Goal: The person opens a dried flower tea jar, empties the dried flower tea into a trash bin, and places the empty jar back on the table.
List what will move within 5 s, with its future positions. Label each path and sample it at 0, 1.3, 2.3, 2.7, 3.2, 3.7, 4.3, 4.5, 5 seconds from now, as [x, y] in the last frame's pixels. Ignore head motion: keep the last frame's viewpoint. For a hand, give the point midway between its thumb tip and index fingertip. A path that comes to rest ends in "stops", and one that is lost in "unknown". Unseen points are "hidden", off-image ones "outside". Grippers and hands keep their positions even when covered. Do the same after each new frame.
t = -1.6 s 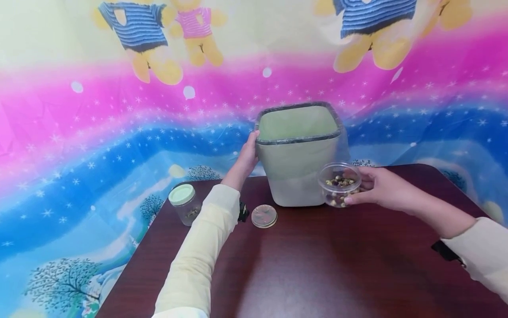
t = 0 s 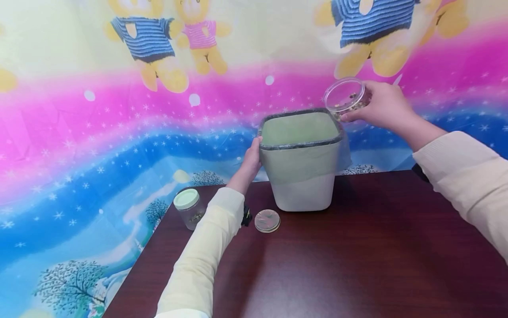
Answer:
shallow clear plastic jar: [348, 99] [324, 108] [317, 116] [315, 117] [314, 119] [312, 119] stops
right hand: [352, 104] [334, 103] [329, 105] [327, 108] [325, 110] [323, 109] [319, 111] [319, 113] [316, 115]

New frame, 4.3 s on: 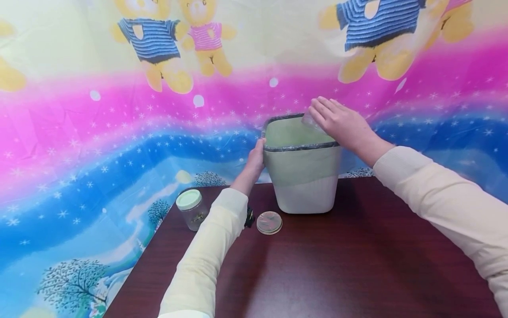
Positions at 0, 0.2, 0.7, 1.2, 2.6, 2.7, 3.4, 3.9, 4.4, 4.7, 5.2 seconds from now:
shallow clear plastic jar: [314, 121] [314, 120] [312, 121] [311, 122] [319, 121] [321, 119] [340, 110] [357, 113] [368, 118] [370, 124] [371, 136]
left hand: [271, 142] [271, 142] [270, 141] [269, 141] [267, 138] [266, 138] [260, 138] [245, 139] [229, 142] [218, 147] [200, 157]
right hand: [324, 114] [323, 115] [320, 117] [320, 117] [331, 119] [332, 118] [345, 114] [362, 116] [371, 118] [374, 125] [375, 138]

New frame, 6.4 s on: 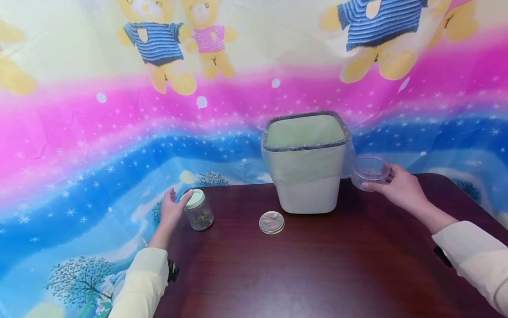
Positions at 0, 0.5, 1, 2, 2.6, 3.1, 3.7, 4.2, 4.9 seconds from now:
shallow clear plastic jar: [371, 173] [373, 184] [374, 195] [370, 205] stops
left hand: [182, 189] [184, 197] [191, 201] [195, 207] [195, 207] unknown
right hand: [376, 175] [379, 186] [382, 198] [379, 209] [378, 211] [376, 211] [381, 205] [383, 195] [374, 195]

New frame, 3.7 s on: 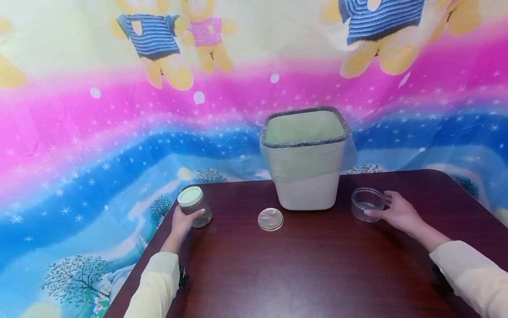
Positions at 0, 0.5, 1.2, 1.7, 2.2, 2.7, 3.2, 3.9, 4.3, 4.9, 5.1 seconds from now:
tall clear tea jar: [196, 210] [197, 210] [199, 214] [204, 216] [213, 219] [224, 223] [237, 226] [253, 229] [261, 231] [274, 236] [279, 237]
pale green screw lid: [190, 196] [190, 196] [193, 199] [198, 201] [208, 204] [219, 207] [232, 209] [249, 212] [257, 214] [271, 218] [276, 218]
left hand: [195, 206] [195, 207] [197, 209] [203, 211] [212, 215] [223, 217] [237, 219] [253, 222] [261, 224] [275, 227] [280, 228]
right hand: [380, 202] [382, 192] [373, 192] [362, 197] [349, 202] [340, 207] [331, 209] [319, 212] [314, 212] [305, 214] [301, 216]

